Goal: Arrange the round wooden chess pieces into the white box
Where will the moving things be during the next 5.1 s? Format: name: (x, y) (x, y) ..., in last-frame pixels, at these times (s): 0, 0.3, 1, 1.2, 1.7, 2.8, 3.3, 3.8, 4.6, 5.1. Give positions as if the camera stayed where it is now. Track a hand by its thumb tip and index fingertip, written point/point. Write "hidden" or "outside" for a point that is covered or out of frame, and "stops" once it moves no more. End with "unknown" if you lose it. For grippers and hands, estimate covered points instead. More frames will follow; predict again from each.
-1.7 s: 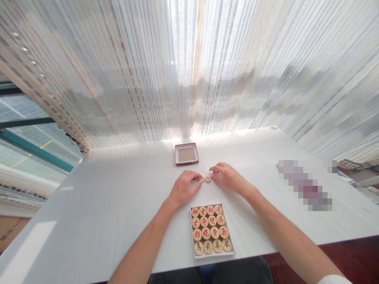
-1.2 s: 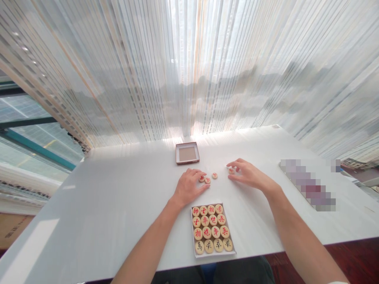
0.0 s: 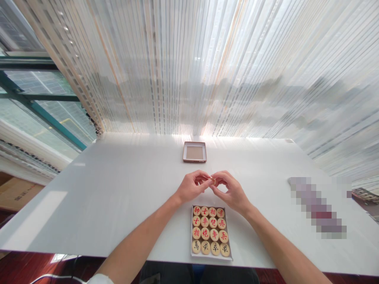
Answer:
round wooden chess piece with red horse character: (213, 180) (211, 180) (211, 178) (212, 178) (211, 177) (207, 175) (205, 175) (206, 176) (203, 203) (200, 229)
left hand: (213, 181)/(211, 179) (210, 179)/(210, 178) (209, 178)/(207, 176) (210, 179)/(208, 177) (211, 181)/(210, 175) (209, 179)/(206, 172) (209, 178)/(205, 172) (211, 180)/(209, 174) (213, 191)/(215, 190) (202, 237)/(210, 226)

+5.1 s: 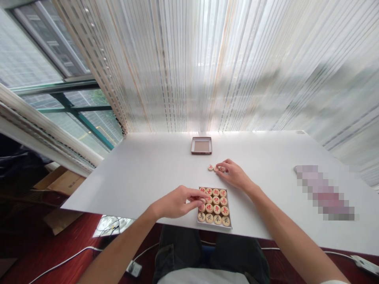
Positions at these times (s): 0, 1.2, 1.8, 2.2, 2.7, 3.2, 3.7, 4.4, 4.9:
round wooden chess piece with red horse character: (203, 201) (201, 218) stops
round wooden chess piece with red soldier character: (221, 169) (221, 169) (221, 169) (221, 169) (221, 168) (222, 168) (224, 167) (225, 167) (229, 184)
left hand: (203, 203)/(210, 197) (202, 217)/(204, 219) (202, 209)/(205, 209) (209, 164)/(210, 160) (212, 172)/(212, 168) (210, 170)/(211, 167) (211, 169)/(211, 168) (209, 172)/(211, 167) (210, 173)/(210, 168)
right hand: (217, 170)/(215, 167) (217, 170)/(216, 168) (217, 170)/(215, 167) (219, 171)/(216, 166) (222, 171)/(218, 167) (222, 171)/(220, 169) (223, 168)/(222, 166) (224, 170)/(224, 166) (228, 188)/(228, 181)

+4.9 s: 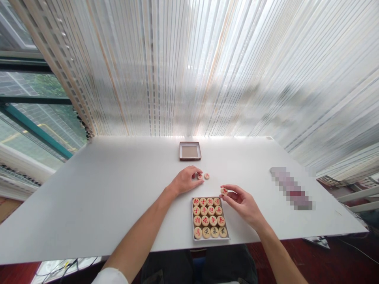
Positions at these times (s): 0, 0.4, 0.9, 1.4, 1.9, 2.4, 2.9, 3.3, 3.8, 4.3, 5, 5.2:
round wooden chess piece with red soldier character: (224, 192) (224, 192) (225, 191) (225, 212) (207, 231) stops
right hand: (225, 196)/(223, 188) (224, 197)/(225, 190) (226, 195)/(224, 190) (228, 216)/(225, 211) (210, 232)/(206, 235) (206, 228)/(207, 234) (213, 198)/(211, 200) (207, 178)/(206, 173) (210, 175)/(209, 174) (210, 172)/(208, 167) stops

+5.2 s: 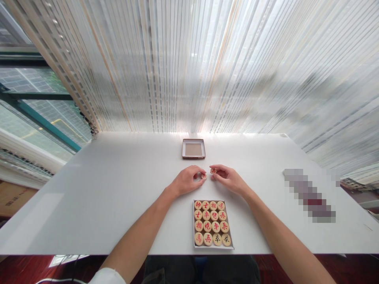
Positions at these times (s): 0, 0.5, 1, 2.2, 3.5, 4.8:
round wooden chess piece with red soldier character: (213, 171) (213, 171) (224, 185) (230, 219) (217, 240) (217, 240)
right hand: (214, 175)/(210, 168) (214, 175)/(211, 169) (223, 189)/(219, 179) (231, 223)/(229, 219) (218, 241)/(216, 240) (212, 167)/(211, 168)

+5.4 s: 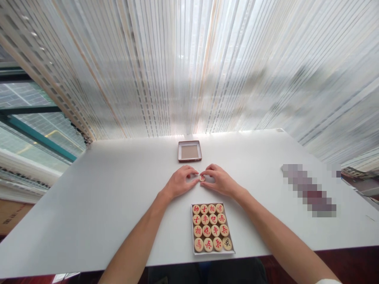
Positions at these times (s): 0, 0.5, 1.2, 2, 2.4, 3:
round wooden chess piece with red soldier character: (202, 178) (206, 172) (207, 170) (207, 169) (207, 169) (212, 174)
right hand: (203, 184)/(201, 176) (205, 176)/(203, 171) (210, 167)/(207, 166) (210, 171)/(205, 164) (210, 171)/(205, 164) (210, 179)/(210, 174)

